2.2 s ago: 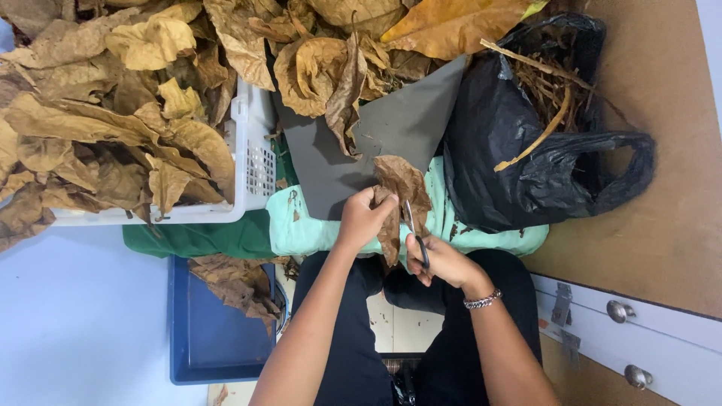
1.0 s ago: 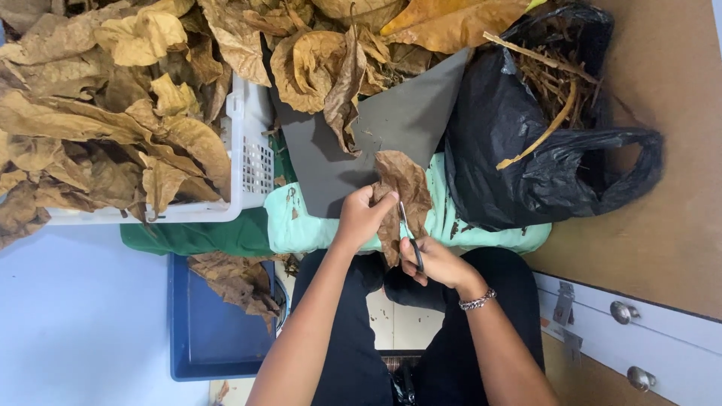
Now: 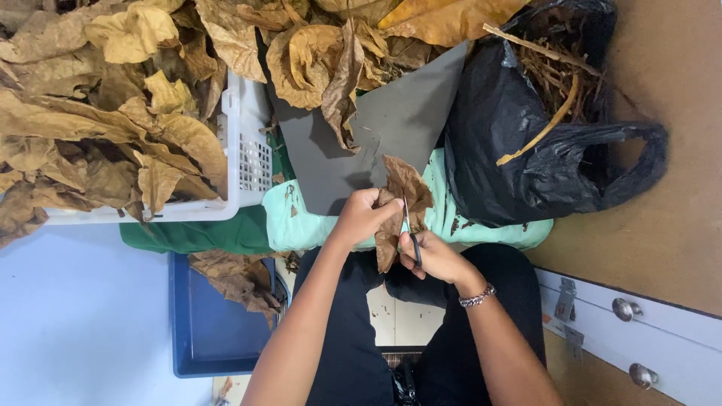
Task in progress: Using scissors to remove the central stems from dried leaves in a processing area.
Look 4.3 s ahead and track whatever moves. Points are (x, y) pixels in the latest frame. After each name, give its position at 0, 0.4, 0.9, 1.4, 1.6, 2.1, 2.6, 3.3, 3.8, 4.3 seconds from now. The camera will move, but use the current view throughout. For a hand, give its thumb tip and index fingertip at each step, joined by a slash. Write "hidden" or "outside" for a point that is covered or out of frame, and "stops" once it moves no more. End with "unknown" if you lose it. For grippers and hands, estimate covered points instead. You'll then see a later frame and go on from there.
black-handled scissors: (412, 235) (412, 233) (414, 233) (413, 234) (413, 233) (412, 233) (415, 228) (415, 233) (411, 244) (480, 221)
left hand: (401, 201)/(381, 220) (403, 201)/(376, 218) (404, 204)/(373, 216) (398, 197)/(394, 200) (396, 201)/(392, 204) (397, 203)/(393, 213) (395, 190)/(395, 195) (397, 197)/(397, 195) (395, 192)/(393, 197) (399, 198)/(393, 201)
right hand: (400, 229)/(412, 268) (401, 228)/(412, 266) (405, 226)/(411, 265) (408, 228)/(417, 265) (406, 230)/(415, 265) (405, 229)/(414, 267) (409, 221)/(418, 265) (408, 226)/(415, 268) (400, 245)/(418, 280) (423, 224)/(424, 225)

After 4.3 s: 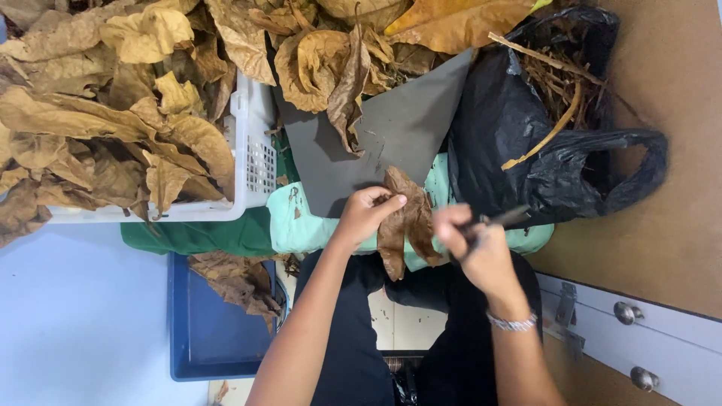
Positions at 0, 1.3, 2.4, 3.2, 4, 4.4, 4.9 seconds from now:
black-handled scissors: (485, 224) (468, 187) (410, 228) stops
dried brown leaf with stem: (404, 217) (404, 202) (396, 193) stops
left hand: (404, 202)/(397, 205) (402, 195)/(394, 204) (391, 186)/(379, 203) stops
right hand: (429, 227)/(430, 229) (421, 190)/(438, 162) (391, 242)/(419, 259) (390, 242)/(415, 259) stops

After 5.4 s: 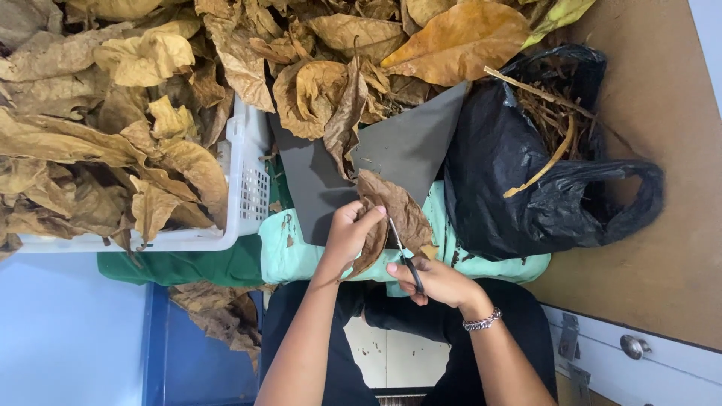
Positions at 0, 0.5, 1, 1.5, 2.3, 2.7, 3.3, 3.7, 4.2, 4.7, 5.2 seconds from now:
dried brown leaf with stem: (389, 215) (390, 219) (390, 227) (388, 232) (384, 231) (385, 232) (386, 229) (386, 232) (388, 237) (388, 239) (385, 243)
left hand: (382, 213)/(376, 226) (392, 219)/(380, 230) (390, 223)/(373, 237) (392, 212)/(387, 216) (385, 220)/(380, 225) (396, 214)/(388, 214) (390, 216)/(381, 227) (395, 220)/(385, 231) (399, 221)/(391, 230) (391, 219)/(385, 227) (391, 225)/(385, 233)

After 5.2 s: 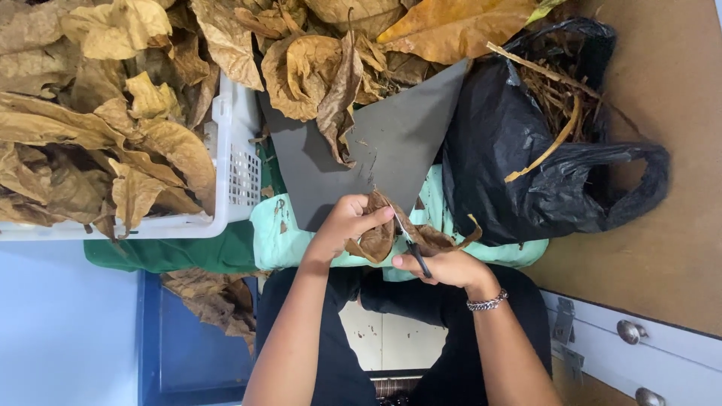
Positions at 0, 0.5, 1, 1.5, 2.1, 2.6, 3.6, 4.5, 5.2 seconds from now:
dried brown leaf with stem: (381, 229) (382, 229) (386, 230) (386, 234) (380, 233) (383, 240) (384, 243) (386, 239) (383, 246)
left hand: (387, 211)/(381, 219) (393, 213)/(389, 219) (388, 198)/(389, 202) (395, 209)/(390, 211) (388, 196)/(388, 197) (388, 196)/(389, 201) (391, 206)/(390, 211) (390, 209)/(389, 213) (393, 215)/(395, 216)
right hand: (375, 255)/(420, 278) (384, 259)/(420, 278) (378, 266)/(422, 277) (386, 262)/(425, 276) (388, 259)/(423, 275) (391, 252)/(416, 272) (383, 250)/(414, 276) (387, 250)/(423, 274) (390, 244)/(427, 262)

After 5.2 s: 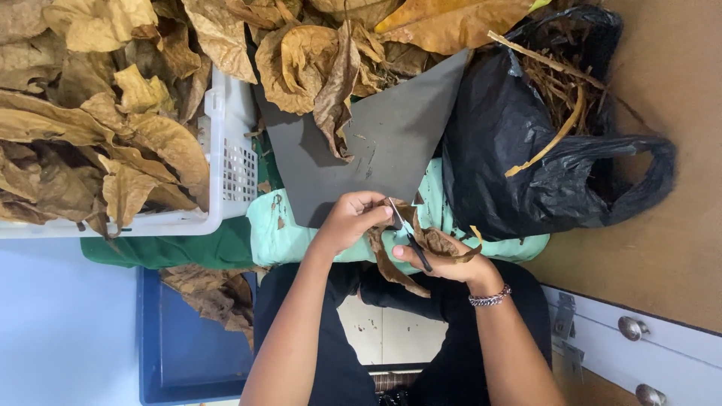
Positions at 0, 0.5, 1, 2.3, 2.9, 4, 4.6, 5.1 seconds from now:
black-handled scissors: (411, 238) (408, 236) (484, 301) (583, 214) (535, 117) (414, 247) (453, 210) (438, 218)
dried brown leaf with stem: (381, 242) (384, 231) (378, 234) (381, 253) (389, 263) (353, 228) (390, 204) (353, 192)
brown half-leaf strip: hidden hidden hidden (464, 255) (416, 139) (407, 153) stops
left hand: (392, 211)/(394, 212) (391, 195)/(390, 193) (380, 194)/(387, 194) (392, 204)/(394, 206) (392, 205)/(393, 205) (333, 180)/(336, 178) (416, 225)/(401, 223) (378, 203)/(378, 211)
right hand: (388, 240)/(426, 258) (385, 248)/(421, 272) (508, 354)/(446, 357) (502, 203)/(508, 203) (478, 97)/(495, 77) (377, 249)/(383, 254) (407, 201)/(408, 198) (394, 224)/(399, 218)

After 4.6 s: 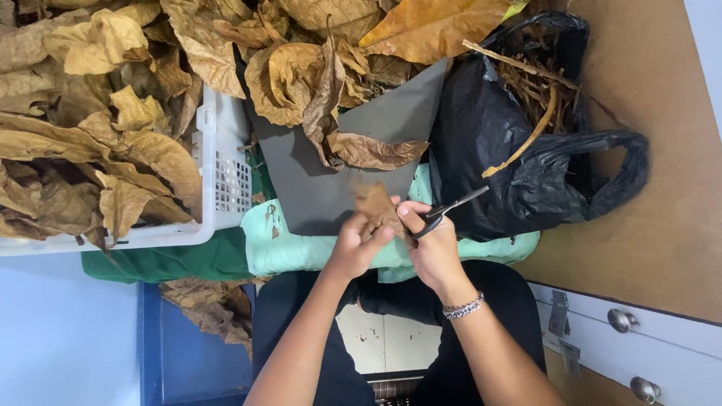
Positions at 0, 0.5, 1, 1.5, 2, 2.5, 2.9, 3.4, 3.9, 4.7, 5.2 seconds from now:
black-handled scissors: (440, 211) (426, 219) (416, 213) (431, 218) (428, 219) (416, 259) (404, 257) (393, 259) (391, 250) (396, 250) (398, 250)
dried brown leaf with stem: (378, 208) (344, 198) (367, 211) (370, 164) (400, 166) (381, 167) (393, 168) (396, 164) (398, 163) stops
left hand: (403, 227)/(389, 226) (369, 208)/(369, 216) (378, 226)/(393, 215) (369, 205)/(369, 208) (386, 213)/(388, 218) (376, 206)/(378, 213) (384, 211)/(384, 216) (382, 205)/(381, 207) (381, 205)/(379, 206) (387, 210)/(386, 211) (388, 214)/(389, 219)
right hand: (395, 205)/(396, 201) (384, 227)/(388, 221) (388, 226)/(402, 238) (385, 221)/(381, 219) (383, 223)/(394, 226) (390, 278)/(395, 270) (380, 290)/(402, 295) (367, 286)/(394, 300) (365, 268)/(393, 294) (370, 265)/(399, 288) (374, 264)/(405, 288)

